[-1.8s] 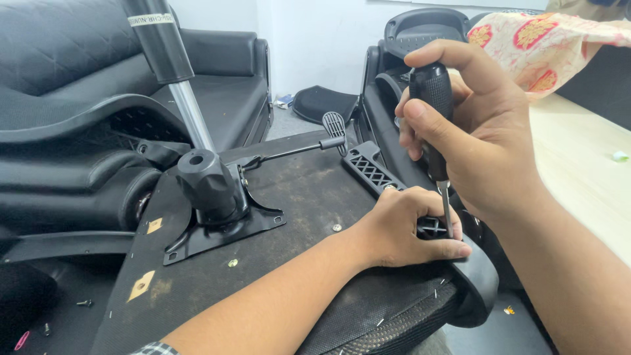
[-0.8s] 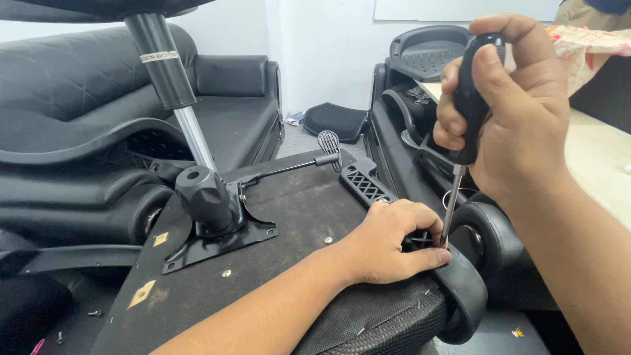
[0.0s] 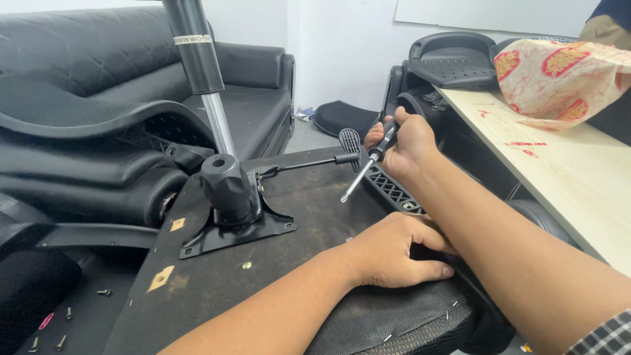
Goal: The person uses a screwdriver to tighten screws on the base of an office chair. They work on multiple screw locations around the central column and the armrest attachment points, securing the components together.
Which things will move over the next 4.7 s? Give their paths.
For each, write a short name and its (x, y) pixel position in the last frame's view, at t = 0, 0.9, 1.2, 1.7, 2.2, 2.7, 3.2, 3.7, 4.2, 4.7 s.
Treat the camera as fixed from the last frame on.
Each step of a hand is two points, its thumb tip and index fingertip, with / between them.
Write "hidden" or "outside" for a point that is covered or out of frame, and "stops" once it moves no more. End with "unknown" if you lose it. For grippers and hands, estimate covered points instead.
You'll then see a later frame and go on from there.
black-handled screwdriver: (375, 156) (348, 180) (351, 180) (358, 176) (368, 174) (354, 161) (338, 119) (319, 98) (315, 95) (313, 97)
chair tilt mechanism with gas-lift column: (229, 180) (229, 180) (229, 177) (238, 176) (261, 170) (271, 169) (270, 165) stops
left hand: (447, 275)/(459, 255) (256, 200)/(244, 233) (259, 183)/(204, 172) (270, 191)/(244, 174) (289, 190)/(269, 167) (300, 198)/(276, 157) (296, 193)/(265, 145) (311, 193)/(273, 147) (309, 165)/(294, 154) (308, 163)/(292, 152)
right hand: (400, 110)/(388, 120) (384, 132)/(366, 149) (385, 133)/(372, 147) (393, 130)/(381, 144) (407, 125)/(397, 132) (396, 106)/(389, 101) (373, 43)/(381, 33) (351, 29)/(358, 18) (351, 28)/(342, 17) (355, 40)/(356, 13)

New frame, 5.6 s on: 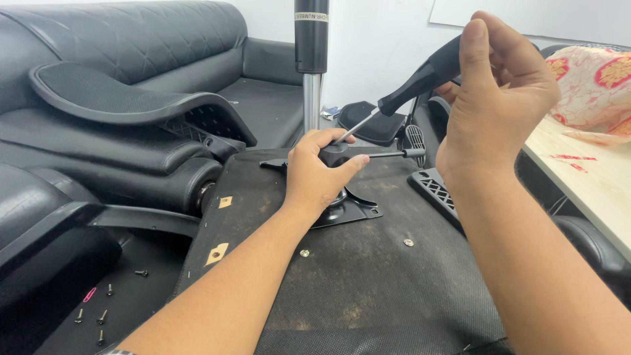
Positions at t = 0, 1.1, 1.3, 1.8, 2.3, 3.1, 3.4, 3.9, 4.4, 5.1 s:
left hand: (365, 162)/(352, 144) (374, 169)/(352, 143) (380, 179)/(351, 145) (372, 170)/(350, 144) (367, 169)/(351, 141) (359, 167)/(351, 140) (359, 166)/(350, 139) (364, 170)/(351, 141) (372, 169)/(351, 141) (369, 166)/(351, 140)
right hand: (474, 34)/(471, 27) (460, 39)/(474, 22) (464, 38)/(472, 15) (463, 33)/(468, 20) (469, 32)/(471, 21) (477, 40)/(477, 30) (475, 35)/(477, 20) (471, 44)/(476, 25) (477, 44)/(482, 33) (475, 53)/(490, 25)

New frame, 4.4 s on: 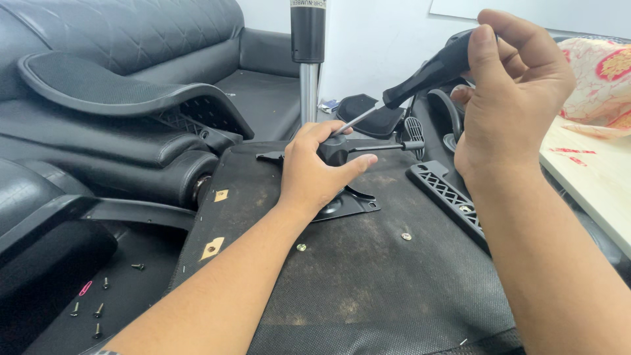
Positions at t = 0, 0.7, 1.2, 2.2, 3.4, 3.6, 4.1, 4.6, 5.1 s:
black-handled screwdriver: (414, 84) (413, 80) (412, 78) (413, 79) (416, 90) (414, 88) (417, 91) (418, 98) (414, 87)
right hand: (478, 31)/(483, 20) (476, 40)/(491, 11) (471, 40)/(486, 13) (474, 33)/(482, 13) (457, 44)/(460, 56) (451, 61)/(438, 64) (457, 67)/(454, 59) (451, 60)/(453, 72) (459, 59)/(479, 26)

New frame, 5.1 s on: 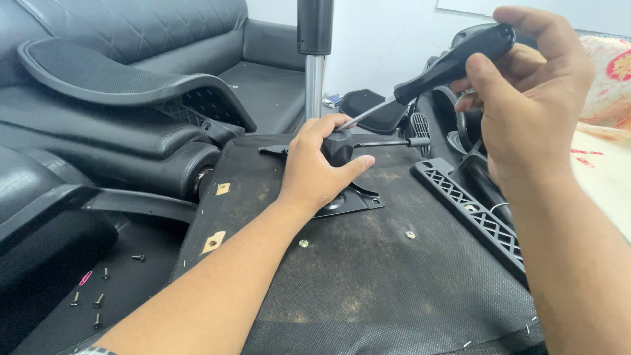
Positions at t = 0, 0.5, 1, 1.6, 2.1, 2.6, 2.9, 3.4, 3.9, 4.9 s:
black-handled screwdriver: (425, 82) (428, 86) (431, 84) (431, 88) (431, 88) (425, 84) (425, 79) (419, 81) (412, 70) (403, 58)
left hand: (371, 163)/(350, 125) (376, 164)/(351, 125) (368, 162)/(350, 123) (367, 161)/(351, 123) (365, 162)/(350, 124) (383, 167)/(352, 127) (369, 162)/(350, 127) (361, 146)/(351, 126) (358, 138)/(351, 124) (359, 145)/(351, 126)
right hand: (473, 53)/(495, 19) (500, 48)/(507, 30) (511, 40)/(516, 29) (528, 31)/(517, 38) (522, 38)/(517, 34) (498, 34)/(505, 18) (506, 40)/(512, 15) (450, 55)/(457, 54) (425, 17)/outside outside

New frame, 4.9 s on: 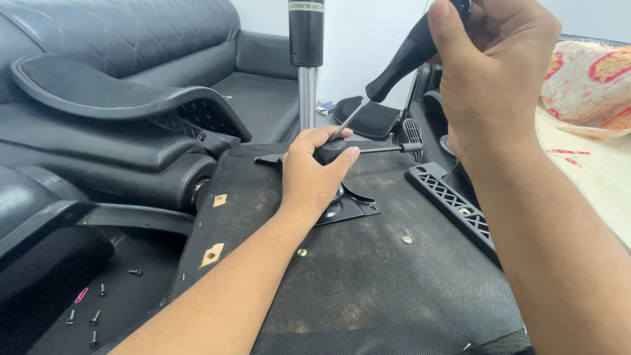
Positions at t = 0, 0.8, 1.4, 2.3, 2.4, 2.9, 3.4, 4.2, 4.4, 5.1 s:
black-handled screwdriver: (396, 69) (405, 86) (398, 84) (406, 85) (406, 83) (407, 86) (403, 81) (409, 87) (407, 88) (414, 89)
left hand: (356, 152)/(348, 134) (364, 161)/(347, 134) (373, 167)/(347, 137) (367, 160)/(347, 136) (369, 162)/(347, 136) (362, 161)/(346, 134) stops
right hand: outside/(428, 4) (439, 21)/(444, 15) (457, 1)/(425, 25) (432, 36)/(424, 61) (428, 43)/(422, 60) (436, 39)/(435, 59) (416, 43)/(432, 17) (465, 36)/(452, 31) (457, 32)/(449, 31) (463, 42)/(474, 17)

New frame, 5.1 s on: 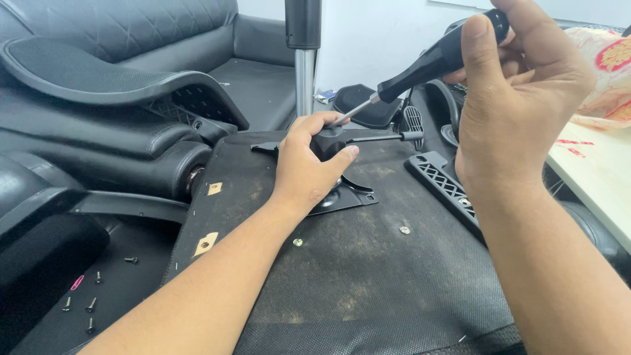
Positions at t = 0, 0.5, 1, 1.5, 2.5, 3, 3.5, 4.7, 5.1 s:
black-handled screwdriver: (415, 74) (412, 72) (453, 81) (403, 173) (422, 170) (423, 169) (426, 162) (369, 150) (372, 157)
left hand: (354, 151)/(343, 121) (354, 153)/(343, 122) (347, 153)/(330, 121) (346, 166)/(330, 133) (365, 149)/(339, 131) (307, 158)/(275, 125) (318, 195)/(305, 135) (324, 193)/(305, 141) (324, 191)/(304, 138)
right hand: (469, 22)/outside (467, 22)/outside (532, 25)/(531, 31) (442, 131)/(438, 137) (447, 135)/(464, 132) (471, 129)/(468, 135) (476, 126)/(472, 132) (401, 138)/(393, 112) (397, 140)/(384, 136)

